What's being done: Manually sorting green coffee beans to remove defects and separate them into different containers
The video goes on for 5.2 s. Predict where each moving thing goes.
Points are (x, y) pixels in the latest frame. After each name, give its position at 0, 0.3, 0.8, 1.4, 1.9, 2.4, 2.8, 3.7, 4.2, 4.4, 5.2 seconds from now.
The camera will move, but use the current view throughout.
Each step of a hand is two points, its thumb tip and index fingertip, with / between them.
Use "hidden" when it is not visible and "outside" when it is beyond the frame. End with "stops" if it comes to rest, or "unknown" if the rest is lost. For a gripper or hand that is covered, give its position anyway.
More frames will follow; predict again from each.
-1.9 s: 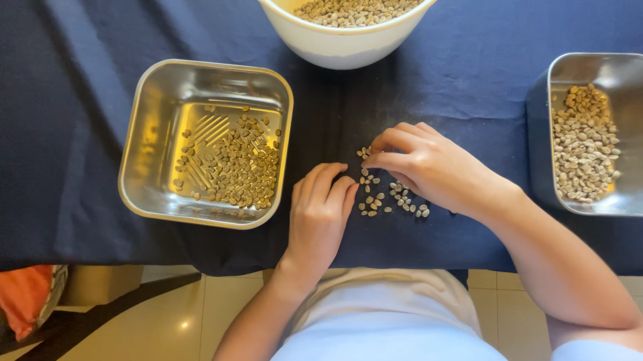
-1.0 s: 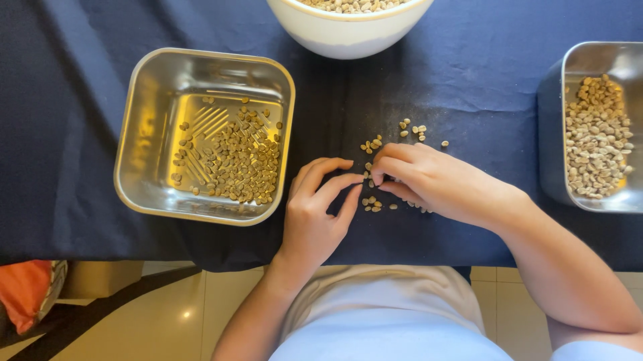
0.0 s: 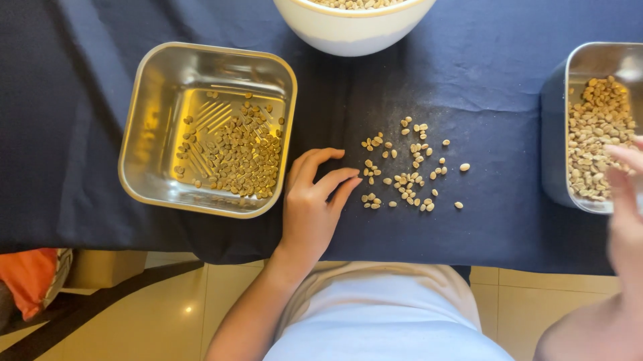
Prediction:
pale green coffee bean: hidden (374, 181) (370, 191) (360, 184) (346, 185) stops
left hand: (355, 174)/(353, 170) (364, 185)/(363, 184) (366, 187)/(358, 189) (355, 184)/(354, 181) (358, 193)/(352, 176) (343, 191)/(351, 175) (348, 189)/(353, 175) (378, 201)/(382, 205) (376, 207)/(373, 202) (382, 202)/(375, 204) (364, 191)/(368, 187)
right hand: (597, 166)/(588, 151) (464, 177)/(454, 175) (435, 173)/(423, 171) (429, 178)/(413, 178) (388, 201)/(384, 193) (367, 208)/(367, 211) (392, 200)/(382, 191) (399, 217)/(399, 206) (488, 179)/(492, 180) unknown

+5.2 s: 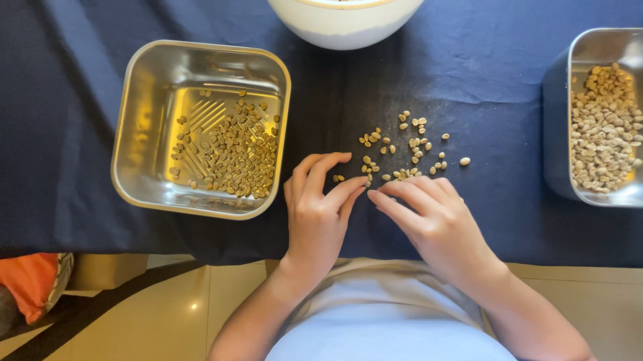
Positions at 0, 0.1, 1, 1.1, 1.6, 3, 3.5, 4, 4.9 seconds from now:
pale green coffee bean: hidden hidden hidden hidden hidden (375, 203) (379, 211) stops
left hand: (361, 185)/(364, 180) (364, 186)/(365, 180) (369, 174)/(363, 176) (362, 171)/(358, 173) (375, 187)/(366, 189) (367, 175)/(361, 173) (368, 183)/(363, 186) (367, 184)/(368, 181) (356, 178)/(360, 176)
right hand: (388, 208)/(378, 196) (381, 205)/(375, 199) (446, 176)/(447, 172) (552, 145)/(548, 153) (568, 143)/(561, 140) (380, 201)/(381, 201) (409, 202)/(408, 209) (392, 211)/(387, 211) (389, 188)/(382, 189)

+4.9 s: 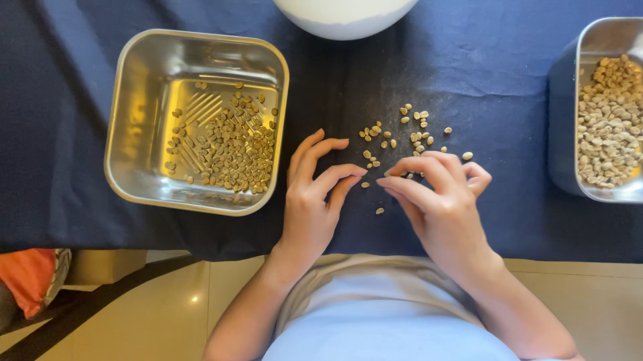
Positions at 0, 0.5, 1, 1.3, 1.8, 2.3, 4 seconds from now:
left hand: (356, 172)/(361, 171) (379, 195)/(367, 192) (388, 210)/(375, 207) (370, 184)/(361, 188) (370, 186)/(364, 181) (357, 179)/(357, 176) (368, 166)/(365, 171)
right hand: (390, 182)/(383, 184) (406, 175)/(400, 170) unknown

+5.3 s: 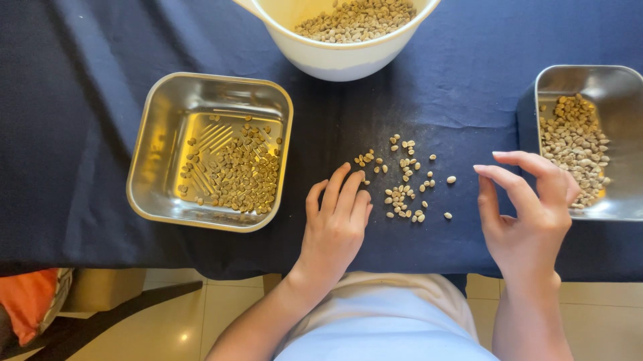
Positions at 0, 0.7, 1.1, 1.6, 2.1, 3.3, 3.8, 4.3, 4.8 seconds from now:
left hand: (367, 198)/(363, 199) (369, 204)/(364, 209) (367, 205)/(361, 213) (367, 211)/(364, 208) (361, 192)/(361, 171) (375, 206)/(367, 212) (377, 211)/(369, 208) (365, 200)/(367, 193) (341, 193)/(349, 174)
right hand: (489, 172)/(479, 171) (462, 176)/(454, 176) (447, 178)/(440, 176) (444, 180)/(438, 179) (443, 184)/(435, 182) (440, 186)/(431, 181) (442, 185)/(432, 179) (443, 186)/(434, 180) (382, 207)/(374, 201)

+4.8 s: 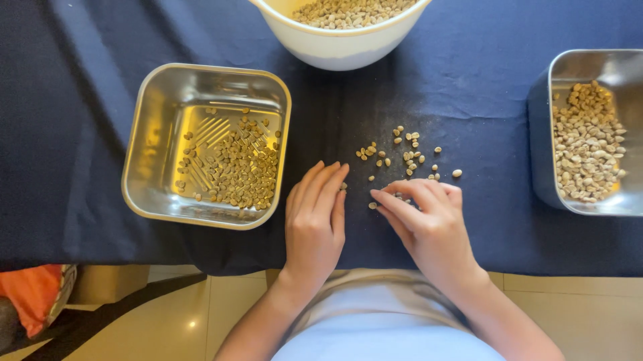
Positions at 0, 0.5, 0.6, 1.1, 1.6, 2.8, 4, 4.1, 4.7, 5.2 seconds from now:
pale green coffee bean: (373, 206) (373, 206) (373, 206) (373, 206) (373, 206) (369, 212) (371, 211) (371, 211) (423, 183) hidden
small green coffee bean: (372, 178) (372, 178) (372, 178) (372, 178) (372, 178) (372, 178) (372, 178) (372, 178) (373, 190) (375, 202)
left hand: (343, 190)/(351, 169) (342, 220)/(361, 198) (329, 216)/(358, 195) (370, 212)/(365, 205) (375, 222)/(362, 200) (367, 212)/(367, 208) (371, 220)/(363, 199) (371, 220)/(363, 197) (376, 193)/(371, 184) (363, 199)/(374, 207)
right hand: (385, 204)/(377, 198) (391, 210)/(380, 206) (414, 199)/(403, 196) (431, 187)/(422, 186) (398, 203)/(389, 196) (391, 218)/(373, 218) (384, 204)/(378, 199) (377, 207)/(370, 200) (446, 189)/(426, 185) (587, 166)/(587, 149)

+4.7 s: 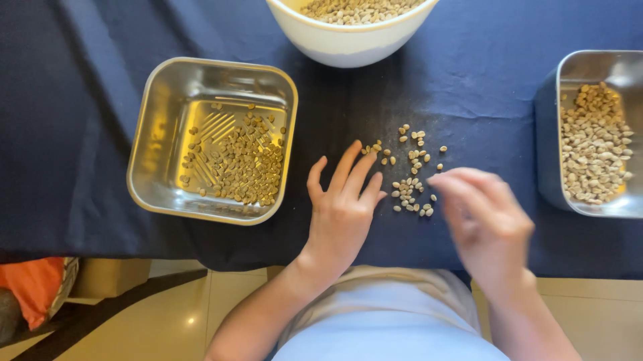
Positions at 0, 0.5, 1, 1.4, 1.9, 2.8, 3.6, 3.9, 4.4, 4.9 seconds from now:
small green coffee bean: (379, 188) (381, 198) (379, 202) (379, 198) hidden hidden hidden hidden hidden hidden
left hand: (382, 190)/(378, 180) (369, 196)/(380, 204) (372, 196)/(370, 191) (381, 199)/(370, 201) (364, 190)/(359, 183) (379, 171)/(374, 166) (367, 179)/(362, 173) (369, 188)/(358, 188) (369, 167)/(367, 166) (349, 160)/(370, 142)
right hand: (453, 187)/(433, 182) (596, 166)/(598, 149) (493, 181)/(481, 181) (481, 186)/(473, 185) (479, 185)/(472, 184) (475, 186)/(466, 186) (476, 185)/(466, 185) (475, 184)/(465, 183) (476, 185)/(466, 183) (422, 183)/(386, 166)

